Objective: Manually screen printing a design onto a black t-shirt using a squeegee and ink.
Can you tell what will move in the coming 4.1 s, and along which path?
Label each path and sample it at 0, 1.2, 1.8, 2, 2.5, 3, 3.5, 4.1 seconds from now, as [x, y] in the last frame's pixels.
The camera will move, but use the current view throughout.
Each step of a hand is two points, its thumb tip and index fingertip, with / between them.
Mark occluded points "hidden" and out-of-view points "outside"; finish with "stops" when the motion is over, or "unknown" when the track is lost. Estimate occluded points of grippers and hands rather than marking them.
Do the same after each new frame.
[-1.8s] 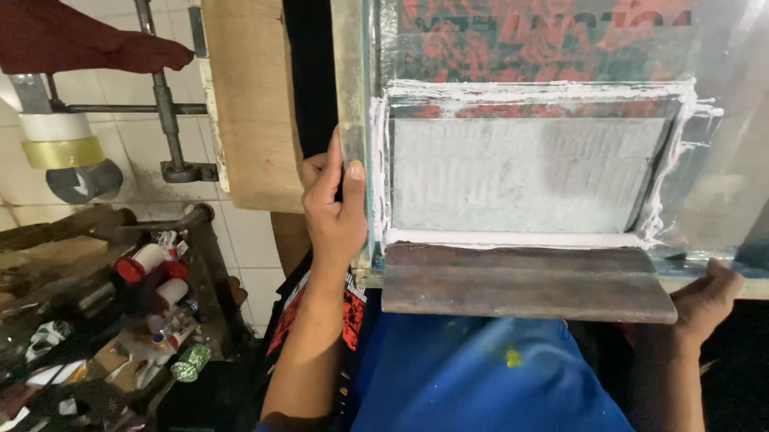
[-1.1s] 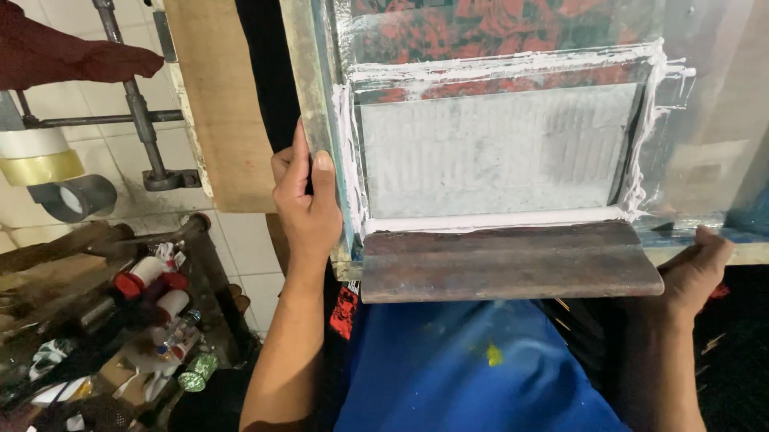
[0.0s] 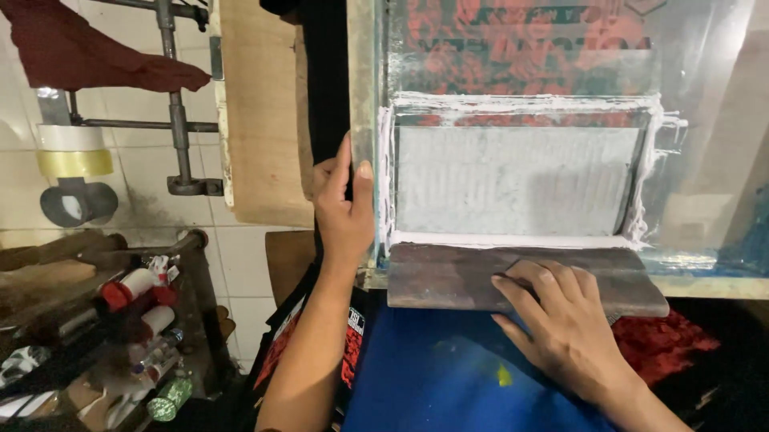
screen printing frame: [571, 114] [562, 120] [561, 114] [556, 112] [540, 118] [534, 128] [578, 130] [566, 118]
wooden squeegee: [524, 280] [527, 238] [532, 204] [555, 116] [538, 218] [534, 223] [518, 278] [518, 278]
right hand: [496, 317]/[499, 281] [515, 237]/[514, 233] [526, 192]/[508, 185] [552, 112]/[533, 120] [535, 211]/[516, 214] [534, 222]/[507, 205] [518, 319]/[526, 270] [682, 285]/[689, 254]

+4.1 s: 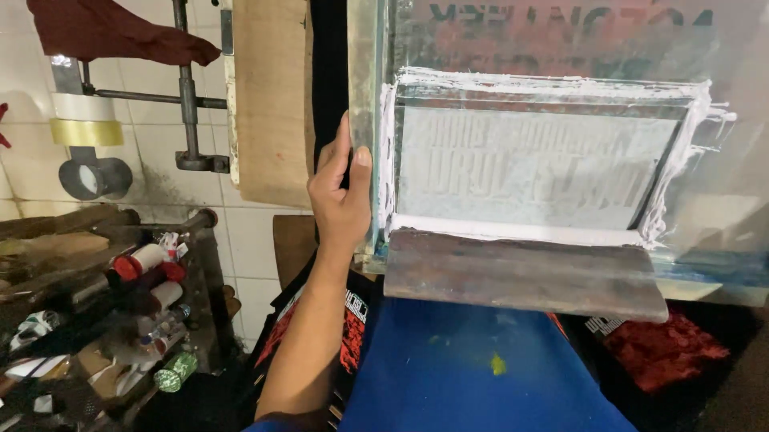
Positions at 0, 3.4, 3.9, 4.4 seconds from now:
screen printing frame: [583, 108] [589, 118] [586, 123] [582, 124]

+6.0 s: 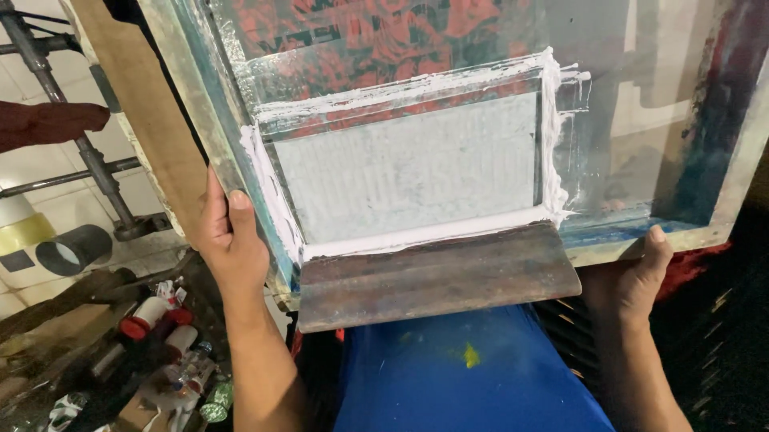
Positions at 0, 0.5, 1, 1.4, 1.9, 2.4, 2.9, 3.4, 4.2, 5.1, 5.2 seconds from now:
screen printing frame: [469, 102] [463, 101] [444, 118] [427, 122] [424, 113] [415, 112] [438, 106] [453, 94] [451, 99] [446, 108] [441, 109]
right hand: [652, 232]/[623, 208] [647, 232]/[624, 218] [635, 236]/[610, 210] [627, 233]/[605, 206] [626, 232]/[613, 197] [617, 236]/[602, 192] [630, 232]/[615, 206] [639, 233]/[620, 218] [660, 229]/[628, 230] [573, 301]/[624, 281] [432, 329]/[447, 284]

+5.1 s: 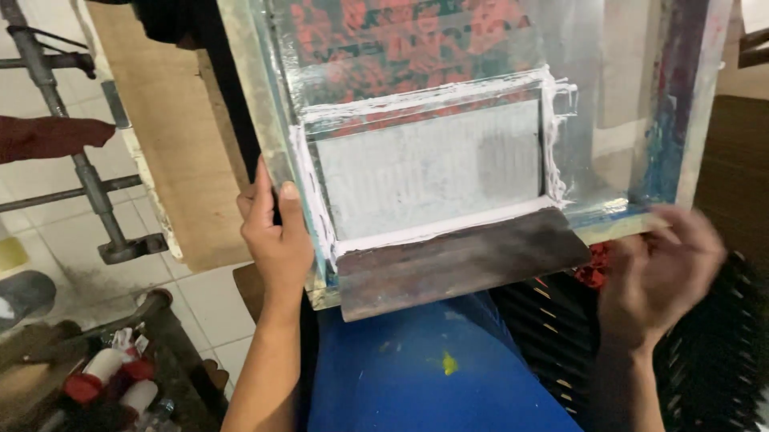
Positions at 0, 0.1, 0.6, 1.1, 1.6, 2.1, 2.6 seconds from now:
screen printing frame: [481, 102] [477, 103] [475, 113] [471, 93] [464, 86] [445, 107] [456, 106]
wooden squeegee: [460, 263] [460, 263] [460, 221] [455, 132] [450, 171] [461, 240] [460, 161]
right hand: [604, 255]/[645, 229] [480, 298]/[495, 251] [451, 233]/[455, 224] [443, 148]/[442, 137] [441, 173]/[427, 168] [461, 234]/[432, 232] [443, 159]/[429, 157]

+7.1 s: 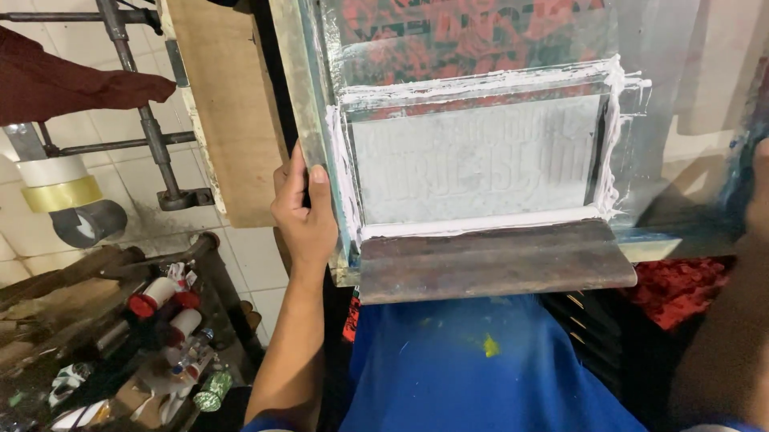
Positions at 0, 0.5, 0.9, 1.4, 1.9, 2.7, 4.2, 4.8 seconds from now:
screen printing frame: [535, 102] [538, 105] [535, 104] [545, 88] [547, 88] [539, 98] [519, 97] [538, 89]

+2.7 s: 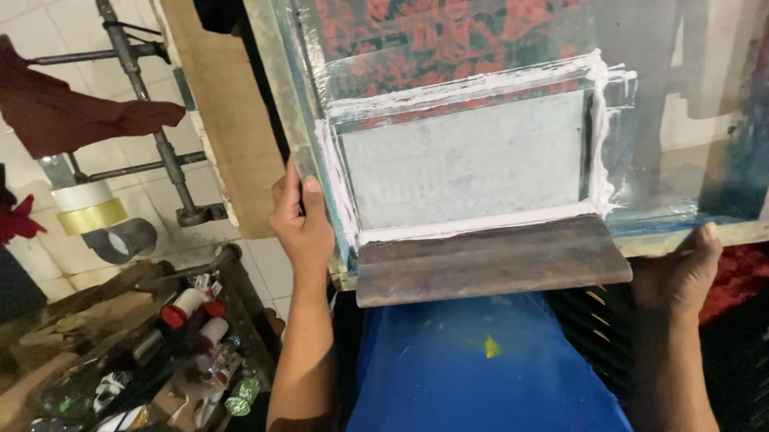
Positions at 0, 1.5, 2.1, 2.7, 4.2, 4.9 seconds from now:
screen printing frame: [523, 96] [500, 98] [521, 87] [527, 79] [514, 96] [492, 98]
wooden squeegee: [493, 260] [493, 260] [493, 260] [493, 260] [493, 260] [487, 233]
right hand: [703, 227]/[679, 250] [693, 226]/[670, 192] [701, 227]/[685, 200] [700, 228]/[676, 186] [765, 265]/outside [457, 256]/[461, 230]

